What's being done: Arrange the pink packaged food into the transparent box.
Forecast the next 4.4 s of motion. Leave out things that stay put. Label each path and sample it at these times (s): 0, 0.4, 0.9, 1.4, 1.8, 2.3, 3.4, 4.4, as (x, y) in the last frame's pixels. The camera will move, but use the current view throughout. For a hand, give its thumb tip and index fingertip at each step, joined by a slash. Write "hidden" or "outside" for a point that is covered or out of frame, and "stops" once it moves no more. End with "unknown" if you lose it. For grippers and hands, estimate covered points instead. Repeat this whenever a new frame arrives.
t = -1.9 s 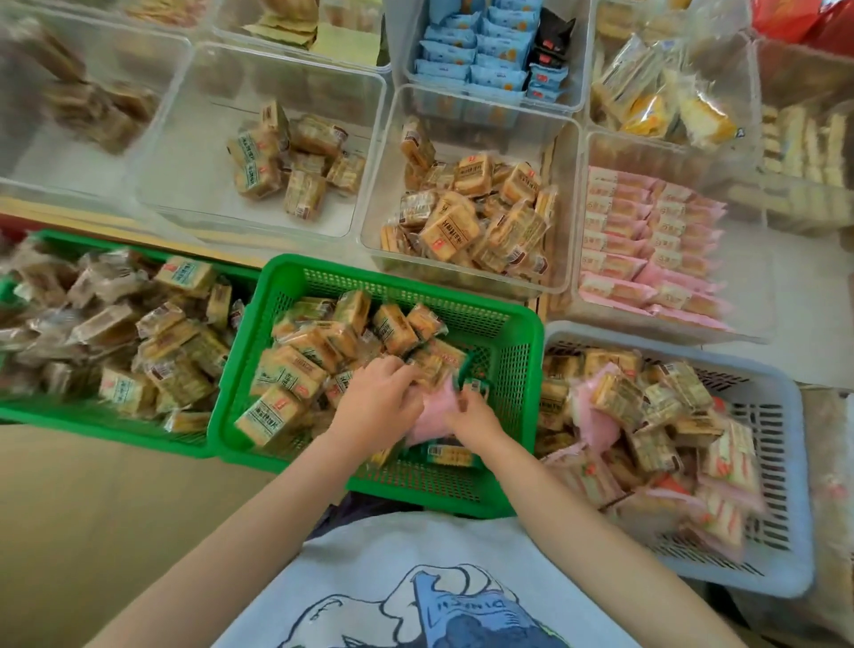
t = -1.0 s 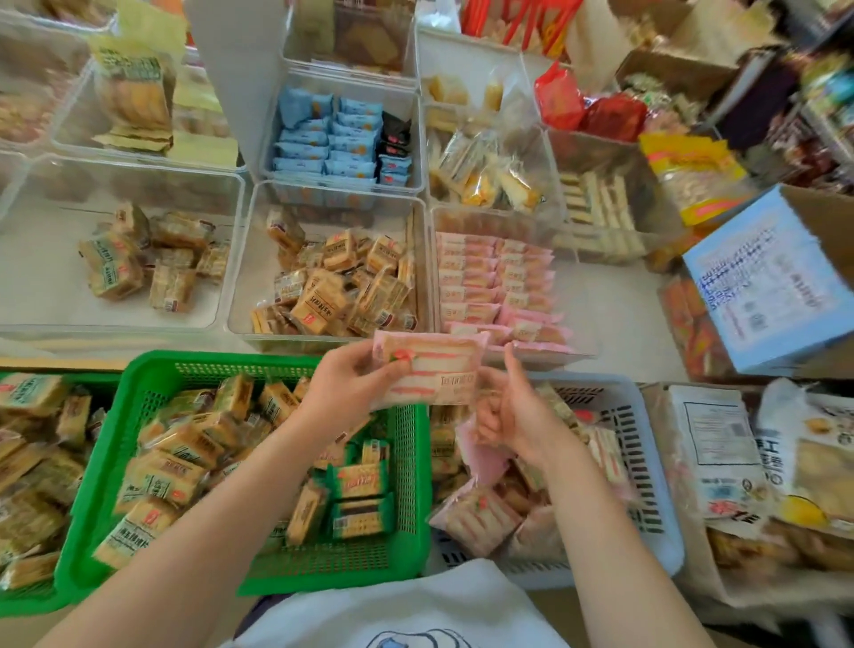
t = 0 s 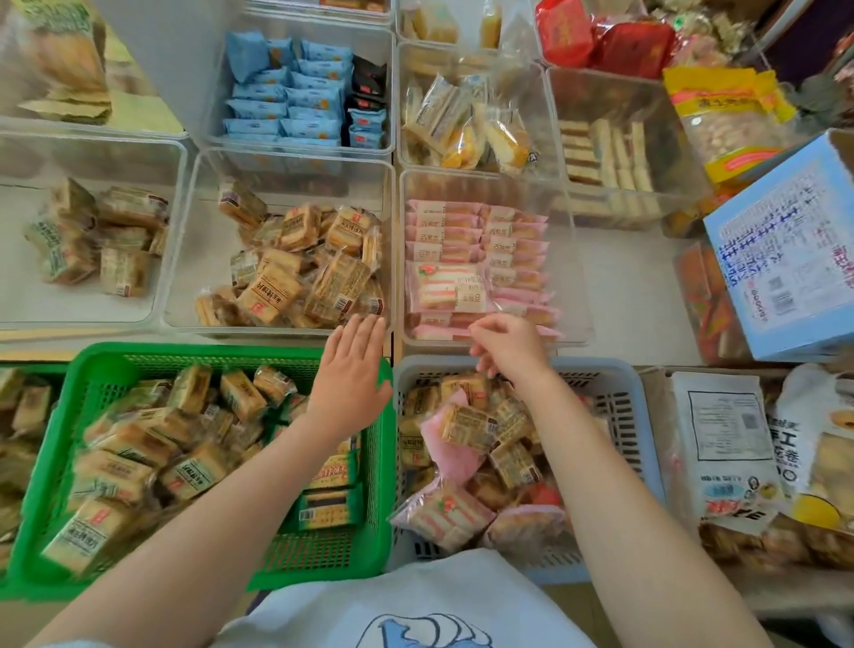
plain pink packet: (450, 444) (450, 458) (451, 350) (498, 279) (445, 228) stops
pink sandwich cake packet: (444, 514) (444, 514) (444, 514) (444, 514) (444, 514) (444, 514) (453, 352) (522, 275)
left hand: (391, 374)/(379, 314) (367, 376)/(354, 320) (420, 359)/(418, 346) (426, 318)/(402, 275) (418, 365)/(402, 297) (404, 392)/(403, 376) (424, 338)/(423, 331) (444, 374)/(444, 340)
right hand: (476, 333)/(471, 332) (444, 440)/(439, 429) (494, 305)/(493, 342) (507, 285)/(512, 283) (486, 271)/(491, 270) (452, 406)/(451, 416) (486, 373)/(480, 356) (526, 393)/(524, 398)

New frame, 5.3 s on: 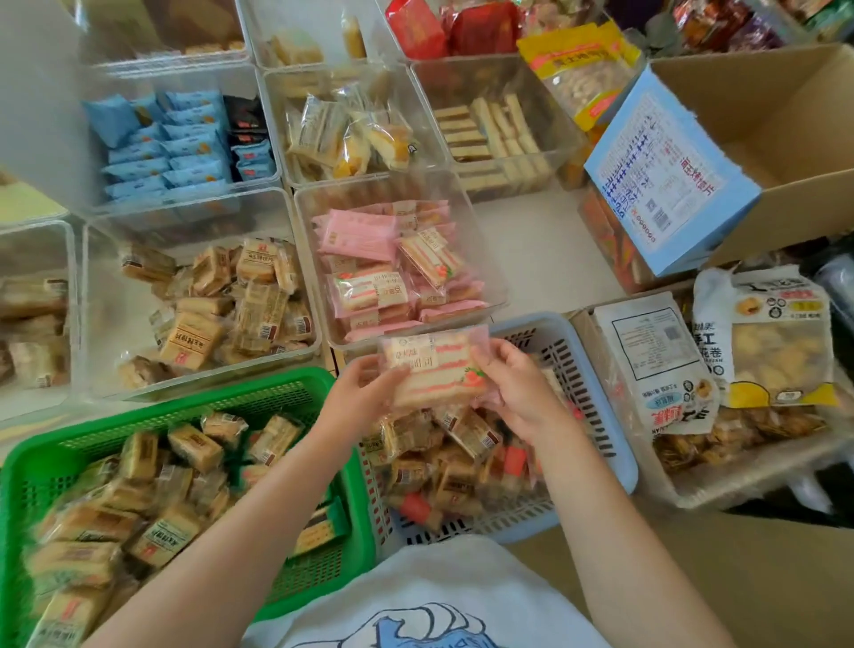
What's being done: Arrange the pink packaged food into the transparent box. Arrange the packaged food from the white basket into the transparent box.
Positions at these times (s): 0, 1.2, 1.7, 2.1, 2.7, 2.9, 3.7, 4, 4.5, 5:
pink sandwich cake packet: (438, 367) (375, 236) stops
brown wrapped biscuit pack: (405, 379) (405, 379) (392, 398) (334, 369) (207, 330) (216, 343) (227, 344) stops
brown wrapped biscuit pack: hidden hidden hidden hidden hidden hidden (399, 385) (407, 382) (361, 381) (227, 316)
left hand: (404, 362)/(388, 359) (331, 371)/(320, 342) (326, 396)/(329, 383) (337, 391)/(314, 355) (228, 344)/(225, 312) (212, 363)/(220, 336) (321, 409)/(331, 404) (331, 401)/(336, 393) (332, 386)/(322, 370) (212, 334)/(190, 318)
right hand: (468, 350)/(463, 348) (399, 356)/(399, 353) (371, 413)/(384, 379) (347, 371)/(323, 345) (323, 383)/(302, 334) (325, 383)/(304, 333) (411, 400)/(408, 361) (430, 393)/(419, 353) (369, 402)/(359, 360) (325, 379)/(307, 328)

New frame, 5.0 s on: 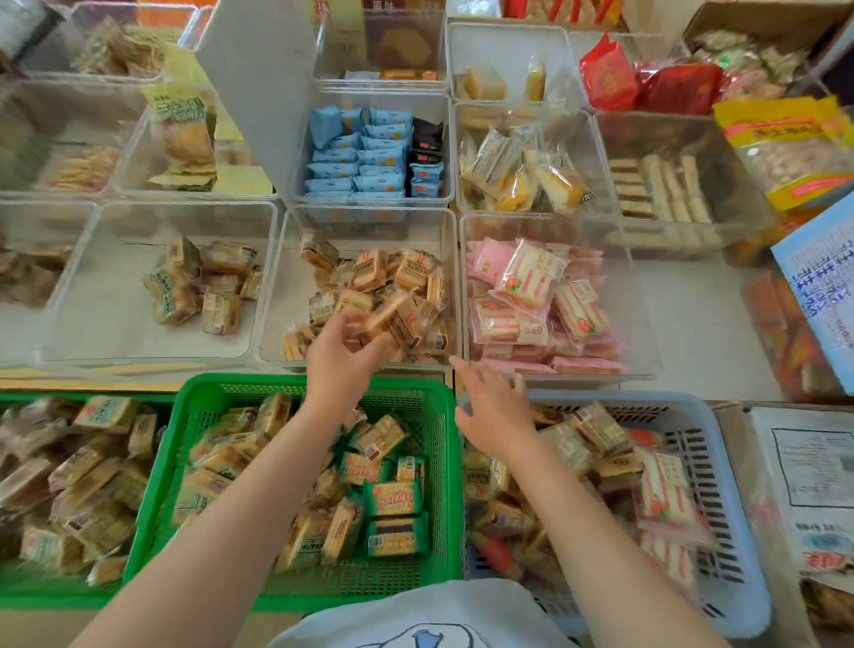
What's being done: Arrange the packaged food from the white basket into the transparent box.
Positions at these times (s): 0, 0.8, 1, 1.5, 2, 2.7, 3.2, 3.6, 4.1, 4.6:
brown wrapped biscuit pack: (395, 321) (382, 294) stops
brown wrapped biscuit pack: hidden (567, 486) (567, 486) (577, 492) (516, 414) (423, 340) stops
brown wrapped biscuit pack: hidden hidden hidden hidden (504, 473) (504, 473) (504, 473) (486, 472) (514, 415) (397, 329)
left hand: (385, 335)/(371, 316) (442, 398)/(446, 375) (472, 426)/(477, 408) (501, 443)/(504, 431) (518, 447)/(499, 382) (413, 360)/(426, 347) (466, 389)/(458, 362) (474, 431)/(466, 409) (511, 446)/(492, 394) (380, 332)/(362, 316)
right hand: (458, 402)/(453, 349) (548, 386)/(540, 381) (557, 473)/(578, 447) (560, 477)/(582, 440) (537, 400)/(535, 413) (475, 403)/(477, 361) (522, 399)/(515, 391) (490, 501)/(506, 430) (523, 397)/(530, 400) (443, 382)/(443, 352)

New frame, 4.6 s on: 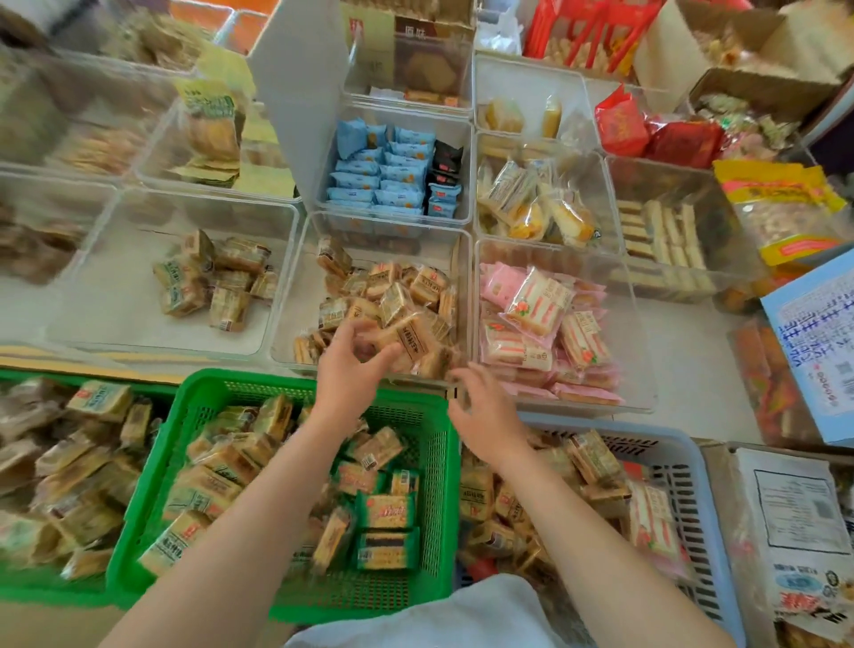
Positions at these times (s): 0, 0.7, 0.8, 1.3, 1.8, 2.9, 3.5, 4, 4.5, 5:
brown wrapped biscuit pack: (410, 342) (434, 309) stops
brown wrapped biscuit pack: hidden hidden hidden (555, 494) (520, 461) (335, 280) stops
brown wrapped biscuit pack: hidden hidden hidden hidden hidden hidden (475, 476) (487, 452) (357, 332) (330, 312)
left hand: (397, 344)/(380, 327) (431, 311)/(416, 279) (434, 318)/(425, 297) (485, 446)/(491, 449) (522, 459)/(514, 427) (360, 371)/(361, 354) (455, 462)/(462, 454) (469, 444)/(466, 435) (349, 351)/(333, 341) (402, 412)/(405, 410)
right hand: (451, 398)/(453, 368) (453, 410)/(450, 372) (461, 401)/(456, 375) (543, 503)/(558, 469) (556, 444)/(527, 444) (448, 405)/(451, 368) (476, 493)/(492, 454) (502, 440)/(506, 431) (448, 381)/(457, 353) (508, 418)/(503, 407)

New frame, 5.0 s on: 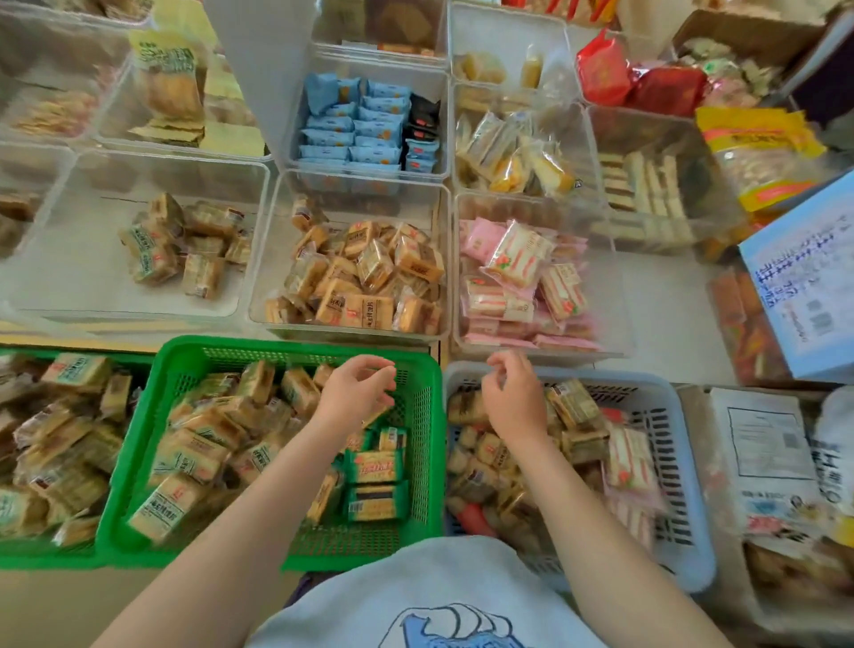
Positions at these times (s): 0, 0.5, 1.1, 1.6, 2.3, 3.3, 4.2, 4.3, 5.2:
brown wrapped biscuit pack: hidden (490, 467) (404, 351) (284, 291) stops
brown wrapped biscuit pack: hidden hidden hidden hidden (515, 499) (434, 401) (302, 265) stops
brown wrapped biscuit pack: hidden hidden hidden hidden hidden (520, 493) (520, 493) (514, 489) (464, 399)
left hand: (388, 367)/(391, 366) (444, 424)/(446, 428) (411, 367)/(399, 336) (317, 310)/(325, 314) (447, 417)/(450, 421) (451, 425)/(447, 432) (416, 437)/(420, 440) (429, 445)/(432, 448) (477, 436)/(473, 435)
right hand: (494, 370)/(489, 360) (477, 485)/(479, 475) (472, 341)/(469, 337) (451, 364)/(446, 354) (519, 523)/(515, 475) (513, 390)/(505, 389) (526, 459)/(520, 456) (523, 482)/(518, 476) (493, 414)/(498, 406)

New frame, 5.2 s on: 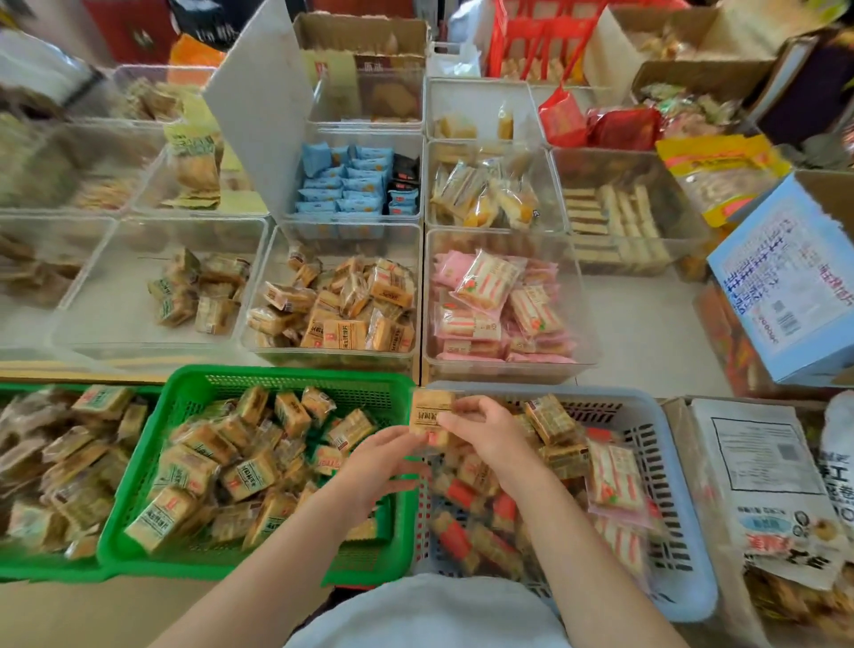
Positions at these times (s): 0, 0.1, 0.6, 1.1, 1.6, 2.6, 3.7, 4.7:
brown wrapped biscuit pack: (432, 410) (408, 394) (322, 275) (322, 275) (322, 275) (322, 275) (322, 275) hidden
brown wrapped biscuit pack: (505, 428) (505, 428) (505, 428) (505, 421) (505, 410) (318, 299) stops
brown wrapped biscuit pack: hidden hidden hidden hidden hidden hidden (488, 389) (331, 251)
left hand: (424, 432)/(426, 435) (401, 412)/(405, 417) (291, 276)/(307, 294) (387, 412)/(393, 418) (439, 414)/(440, 404) (336, 362)/(350, 367) (487, 418)/(479, 365) (366, 301)/(360, 274)
right hand: (439, 411)/(448, 406) (423, 385)/(424, 383) (410, 383)/(422, 352) (500, 414)/(516, 397) (523, 398)/(522, 402) (446, 386)/(444, 385) (482, 378)/(487, 380) (410, 365)/(407, 341)

